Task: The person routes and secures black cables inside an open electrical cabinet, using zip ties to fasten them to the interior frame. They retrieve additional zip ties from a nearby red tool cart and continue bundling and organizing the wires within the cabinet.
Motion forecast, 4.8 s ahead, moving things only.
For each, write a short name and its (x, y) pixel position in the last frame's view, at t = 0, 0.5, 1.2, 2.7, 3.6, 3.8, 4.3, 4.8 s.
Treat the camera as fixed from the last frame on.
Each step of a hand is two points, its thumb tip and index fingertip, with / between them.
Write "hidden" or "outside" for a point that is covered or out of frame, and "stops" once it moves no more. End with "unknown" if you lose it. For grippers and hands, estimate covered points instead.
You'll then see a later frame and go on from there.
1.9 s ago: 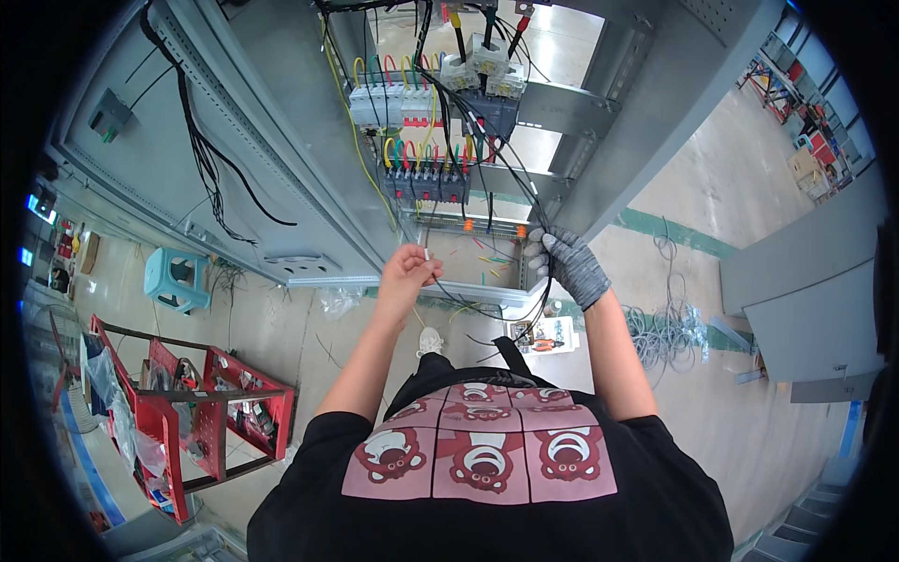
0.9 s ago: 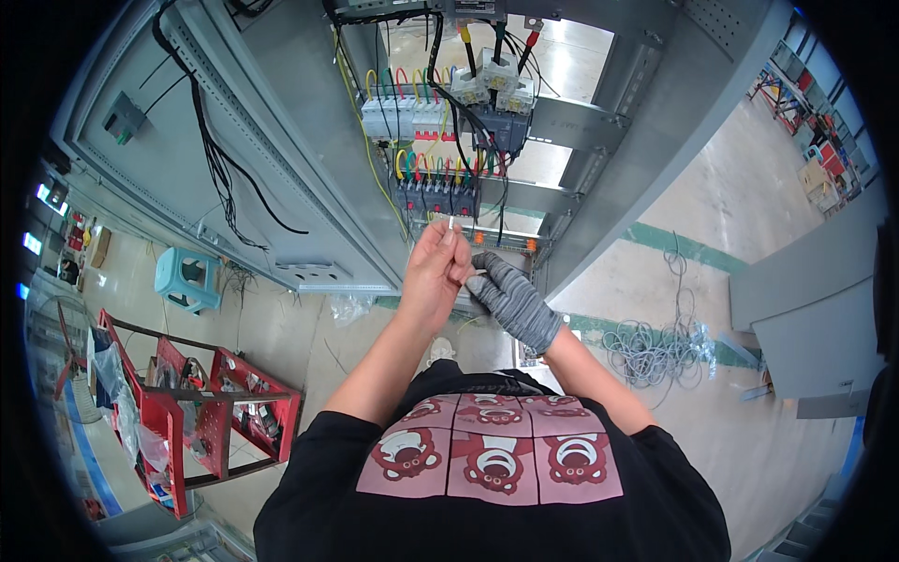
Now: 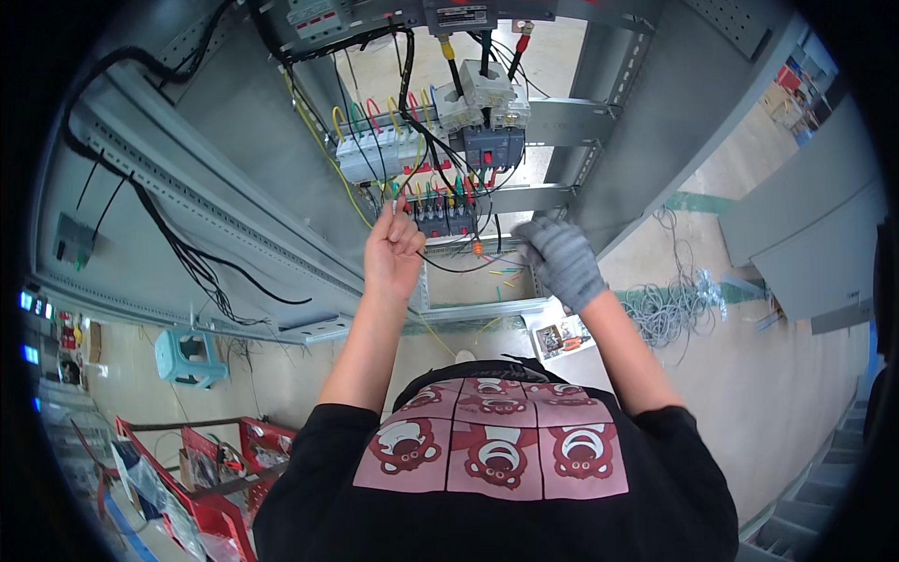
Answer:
red tool cart: (197, 485) (197, 485) (197, 485) (197, 485) (197, 485) (197, 485) (197, 485) outside
single black wire: (464, 270) (430, 242) (386, 193) (491, 271) (367, 441) (336, 441) (337, 378) (341, 332)
black cable bundle: (449, 162) (449, 162) (418, 147) (458, 148) stops
left hand: (388, 206)/(402, 202) (357, 196)/(370, 192) (337, 187)/(351, 183) (451, 215)/(467, 217) (375, 460)/(372, 452) (344, 457)/(341, 451) (320, 427)/(313, 423) (234, 502)/(230, 511)
right hand: (526, 250)/(523, 239) (485, 238)/(474, 227) (426, 153)/(433, 143) (532, 302)/(534, 310) (388, 443)/(367, 434) (350, 447)/(336, 437) (342, 395)/(337, 393) (341, 333)/(338, 330)

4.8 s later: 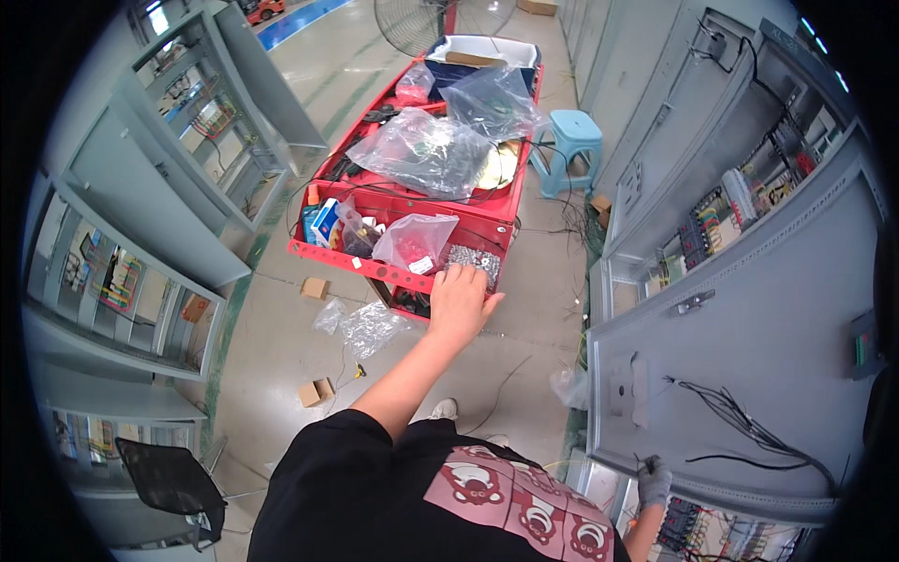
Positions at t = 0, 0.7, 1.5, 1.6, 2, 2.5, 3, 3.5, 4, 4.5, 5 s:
red tool cart: (421, 190) (416, 223) (443, 258) (452, 259) (466, 261) (509, 260) stops
single black wire: (643, 462) (636, 449) (629, 435) (631, 434) (630, 447) (625, 467) hidden hidden hidden hidden hidden
small clear plastic bag: hidden hidden (613, 183) (613, 183) (613, 183) (613, 183) (613, 183) (612, 184) (607, 157) (595, 149) (595, 149)
left hand: (497, 298)/(481, 282) (448, 355)/(430, 344) (329, 399)/(328, 395) (323, 398)/(323, 395) (309, 384)/(311, 378) (564, 232)/(576, 226) (512, 239)/(519, 233) (589, 155)/(609, 158) (591, 141)/(608, 134) (571, 192)/(576, 189) (577, 184)/(585, 183)
right hand: (642, 463)/(646, 460) (638, 452)/(639, 451) (629, 437)/(630, 435) (631, 436)/(632, 435) (630, 448)/(631, 447) (622, 469)/(622, 469) (617, 466)/(616, 467) (612, 475)/(612, 476) (608, 477)/(609, 478) stops

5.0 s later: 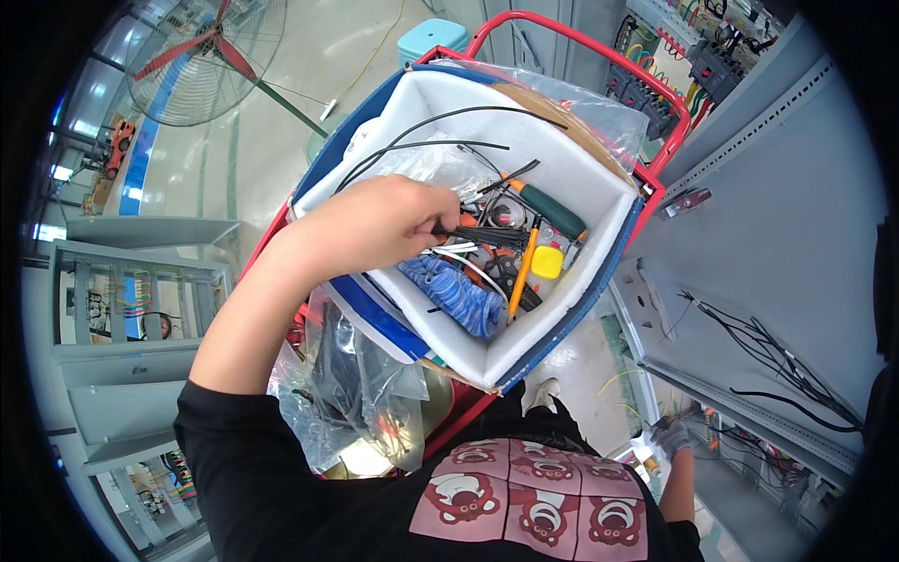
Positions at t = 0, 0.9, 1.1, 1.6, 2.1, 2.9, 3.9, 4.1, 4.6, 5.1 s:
white tubing strip: (449, 253) (436, 168) (431, 149) (220, 71) (513, 527) outside (669, 560) outside (675, 560) (675, 534)
left hand: (425, 243)/(436, 230) (430, 178)/(426, 171) (432, 168)/(430, 159) (210, 75)/(232, 48) (582, 538)/(581, 514) outside/(704, 560) outside/(691, 557) outside/(685, 559) outside (617, 513)/(626, 504)
right hand: (651, 429)/(652, 430) (650, 433)/(651, 432) (651, 431)/(651, 430) (655, 428)/(655, 428) (688, 435)/(692, 429) (704, 557)/(710, 553) (692, 556)/(700, 551) (688, 553)/(695, 549) (700, 559)/(701, 550) (693, 551)/(697, 546)

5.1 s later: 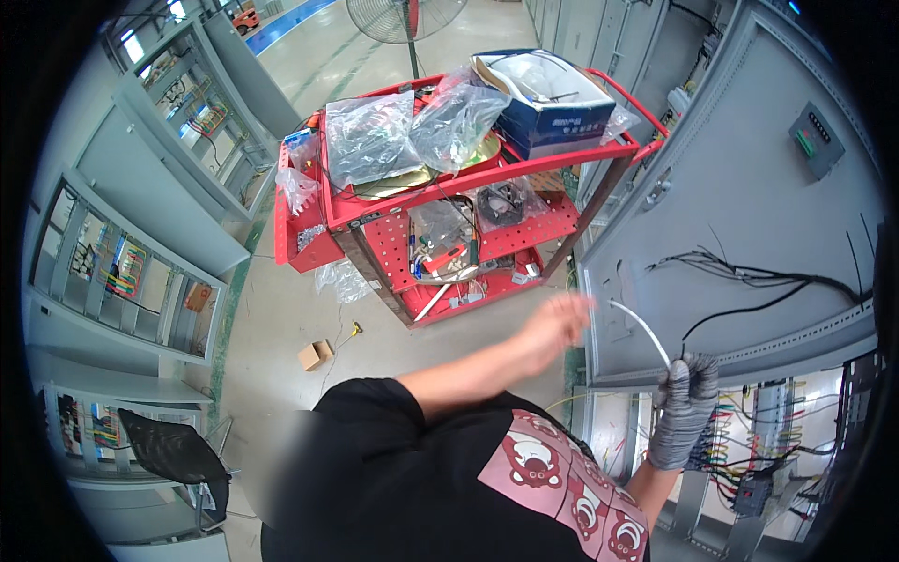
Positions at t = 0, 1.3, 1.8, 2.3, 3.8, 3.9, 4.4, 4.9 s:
white tubing strip: (650, 333) (649, 321) (647, 323) (654, 336) (677, 305) (666, 319) (672, 318) (662, 315)
single black wire: hidden (665, 366) (667, 373) (672, 380) (687, 385) (682, 362) (680, 366) (677, 371)
left hand: (586, 306)/(594, 305) (654, 329)/(654, 330) (657, 341)/(657, 333) (665, 358)/(662, 351) (688, 360)/(689, 353) (685, 379)/(687, 369) (676, 334)/(681, 321) (675, 351)/(679, 335)
right hand: (678, 362)/(680, 361) (665, 390)/(676, 379) (666, 396)/(677, 386) (668, 395)/(679, 384) (684, 400)/(695, 390) (676, 399)/(688, 386) (678, 403)/(689, 394) (676, 405)/(689, 396)

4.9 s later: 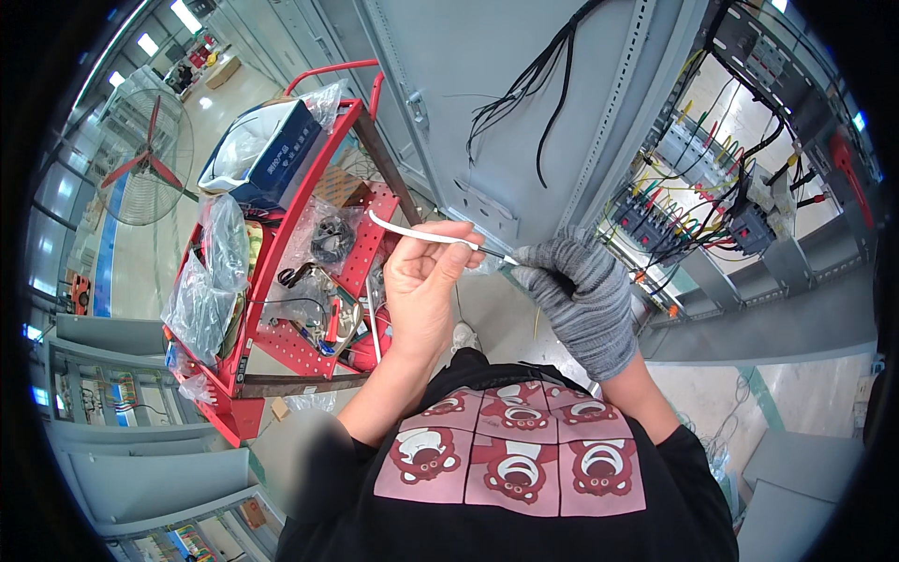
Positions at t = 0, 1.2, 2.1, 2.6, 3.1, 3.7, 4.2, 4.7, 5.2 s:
white tubing strip: (419, 235) (252, 226) hidden hidden hidden hidden hidden hidden hidden
single black wire: (494, 253) hidden hidden hidden (597, 299) (665, 319) (706, 351) (726, 369) (755, 338)
left hand: (464, 245)/(461, 225) (273, 224)/(279, 226) (241, 265)/(239, 268) (331, 247)/(330, 243) (594, 291)/(573, 283) (705, 332)/(680, 305) (681, 315)/(698, 305) (687, 302)/(697, 293) (695, 271)/(695, 260)
right hand: (532, 276)/(532, 258) (507, 285)/(506, 280) (518, 230)/(517, 232) (530, 248)/(522, 233) (593, 307)/(602, 289) (650, 324)/(654, 315) (694, 357)/(720, 307) (762, 435)/(745, 450) (807, 489)/(805, 473)

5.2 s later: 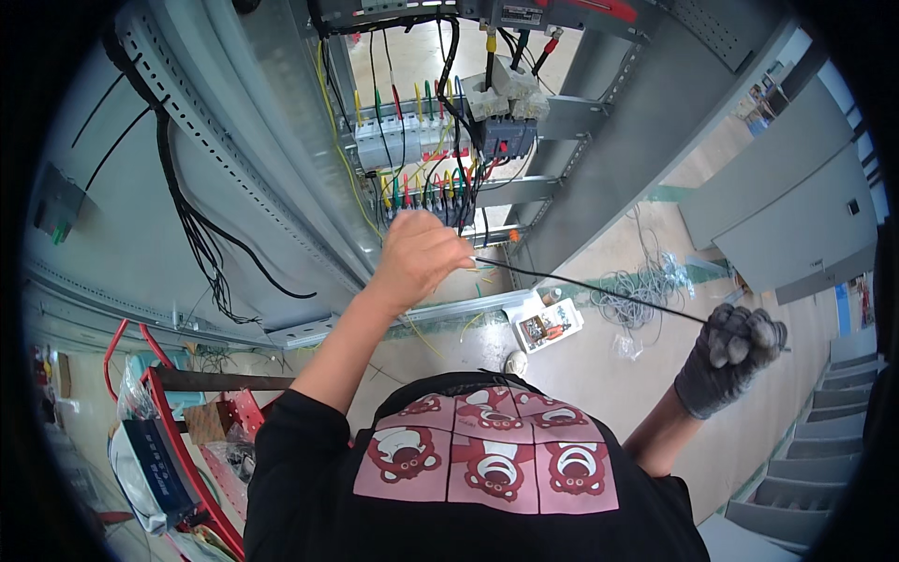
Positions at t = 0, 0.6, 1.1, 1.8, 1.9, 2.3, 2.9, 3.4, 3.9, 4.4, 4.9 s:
single black wire: (583, 285) (572, 220) (481, 181) (452, 216) (448, 213) (410, 213) (409, 211) hidden hidden hidden hidden
black cable bundle: (466, 143) (466, 143) (466, 143) (466, 143) (466, 143) (448, 133) (478, 126) (483, 132) (483, 129) (470, 120) (462, 121)
left hand: (473, 267)/(464, 255) (517, 230)/(518, 221) (431, 187)/(427, 179) (412, 189)/(406, 186) (400, 189)/(392, 185) (417, 216)/(415, 205) (475, 125)/(465, 129) (476, 124)/(481, 132) (477, 124)/(477, 126) (469, 132)/(468, 126) (457, 126)/(443, 142)
right hand: (773, 352)/(757, 340) (555, 232)/(553, 199) (521, 189)/(516, 181) (517, 198)/(510, 185) (508, 190)/(503, 178) (453, 131)/(460, 129) (479, 125)/(479, 112) (488, 116)/(487, 102) (479, 118)/(478, 117) (478, 113)/(467, 111) (468, 122)/(463, 119)

